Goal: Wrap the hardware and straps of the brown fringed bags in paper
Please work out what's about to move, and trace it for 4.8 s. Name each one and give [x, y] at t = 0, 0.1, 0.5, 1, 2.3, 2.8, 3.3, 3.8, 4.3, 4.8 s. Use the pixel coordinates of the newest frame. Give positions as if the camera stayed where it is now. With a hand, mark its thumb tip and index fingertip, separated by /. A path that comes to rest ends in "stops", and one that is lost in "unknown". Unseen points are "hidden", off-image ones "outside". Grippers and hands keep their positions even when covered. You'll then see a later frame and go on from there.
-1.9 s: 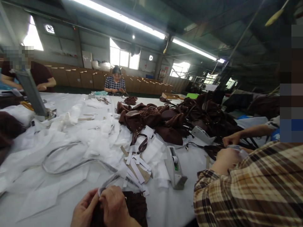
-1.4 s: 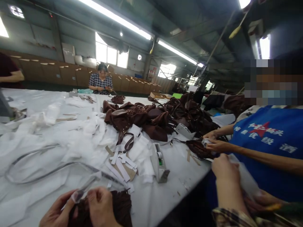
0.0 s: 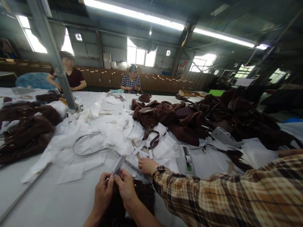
brown fringed bag: [135, 203] [135, 203] [135, 203] [135, 203] [122, 224] [119, 214] [119, 208] [122, 200] [132, 189] [131, 203]
paper-sleeved short bag strap: [117, 168] [119, 166] [121, 165] [126, 162] [119, 171] [120, 162] [119, 163] [120, 165] [107, 168] [101, 174]
left hand: [114, 175]/[113, 177] [115, 175]/[114, 177] [116, 175]/[116, 175] [116, 180]/[120, 182] [110, 188]/[115, 186] [109, 177]/[115, 180] [107, 177]/[109, 175] [107, 184]/[110, 183] [104, 190]/[105, 193] [98, 183]/[99, 182]
right hand: [114, 174]/[114, 171] [114, 174]/[114, 171] [116, 171]/[117, 169] [121, 167]/[121, 163] [115, 187]/[113, 192] [115, 172]/[114, 179] [111, 175]/[110, 181] [114, 165]/[114, 163] [108, 189]/[104, 183] [108, 190]/[102, 192]

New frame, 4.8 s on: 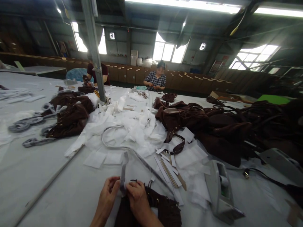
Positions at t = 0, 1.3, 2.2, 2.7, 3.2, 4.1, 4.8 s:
paper-sleeved short bag strap: [124, 172] [149, 184] [148, 178] [152, 177] [153, 179] [160, 187] [157, 180]
left hand: [121, 180]/[121, 178] [139, 189]/[142, 184] [143, 189]/[143, 183] [137, 194]/[136, 195] [134, 193]/[134, 188] [158, 191]/[160, 183] [156, 188]/[153, 192]
right hand: [130, 190]/[124, 190] [160, 165]/[157, 162] [160, 166]/[158, 162] [170, 161]/[169, 159] [174, 160]/[172, 162] [174, 170]/[168, 177] [170, 178]/[162, 172]

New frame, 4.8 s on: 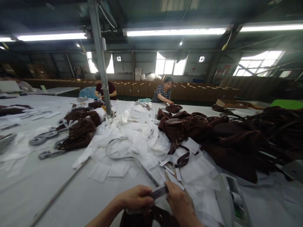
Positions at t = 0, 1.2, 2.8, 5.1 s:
paper-sleeved short bag strap: [156, 194] [142, 188] [145, 189] [148, 200]
left hand: [155, 202]/[151, 205] [142, 182]/[141, 187] [143, 184]/[144, 188] [147, 195]/[148, 201]
right hand: [170, 192]/[162, 185] [143, 187]/[144, 188] [144, 197]/[143, 199] [168, 155]/[170, 154]

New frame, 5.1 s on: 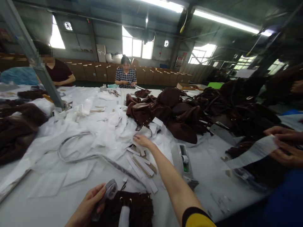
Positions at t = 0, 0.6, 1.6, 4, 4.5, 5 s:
paper-sleeved short bag strap: [110, 190] [108, 191] [102, 193] [103, 186] [104, 196] [107, 195]
white and brown cardboard strip: hidden [139, 161] [131, 171] hidden [104, 183] [105, 184]
left hand: [107, 187]/[111, 191] [105, 187]/[110, 191] [99, 190]/[104, 194] [99, 191]/[100, 185] [100, 198]/[102, 196] [102, 197]/[108, 186]
right hand: [134, 138]/[136, 136] [133, 168]/[132, 168] [133, 174]/[136, 180] unknown

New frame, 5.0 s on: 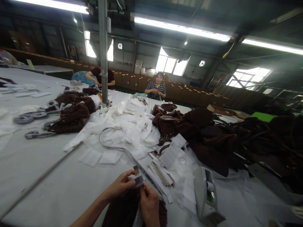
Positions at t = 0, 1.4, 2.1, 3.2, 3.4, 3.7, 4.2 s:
paper-sleeved short bag strap: [138, 182] [138, 183] [138, 190] [135, 189] [136, 191] [134, 188] [138, 189]
white and brown cardboard strip: [137, 173] [138, 180] [138, 182] [137, 183] [138, 181] [138, 178] [140, 179]
left hand: [135, 181]/[137, 176] [138, 182]/[138, 186] [141, 188]/[139, 194] [139, 175]/[134, 186] [140, 177]/[136, 186] [138, 181]/[137, 187] [138, 189]/[141, 192]
right hand: [140, 184]/[136, 189] [140, 195]/[139, 187] [143, 186]/[140, 178] [139, 191]/[136, 186] [138, 194]/[136, 188] [138, 190]/[135, 182] [142, 181]/[141, 172]

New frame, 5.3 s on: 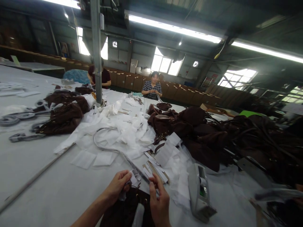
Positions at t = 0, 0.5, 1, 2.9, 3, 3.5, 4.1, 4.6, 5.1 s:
paper-sleeved short bag strap: [133, 181] [134, 184] [135, 181] [137, 187] [137, 187] [140, 185] [137, 185] [134, 182] [130, 179]
white and brown cardboard strip: [133, 179] [133, 182] [133, 180] [135, 188] [135, 188] [138, 186] [135, 186] [133, 183] [128, 180]
piece of clear tape: hidden hidden hidden [218, 217] [211, 220] [183, 209] [136, 188] [133, 184] [129, 180]
left hand: [136, 171]/[133, 179] [135, 175]/[132, 183] [137, 175]/[134, 183] [136, 188]/[132, 192] [136, 187]/[131, 192] [139, 185]/[137, 193] [136, 183]/[136, 191] [134, 179]/[132, 189] [128, 176]/[131, 181]
right hand: [149, 182]/[149, 174] [138, 190]/[135, 196] unknown

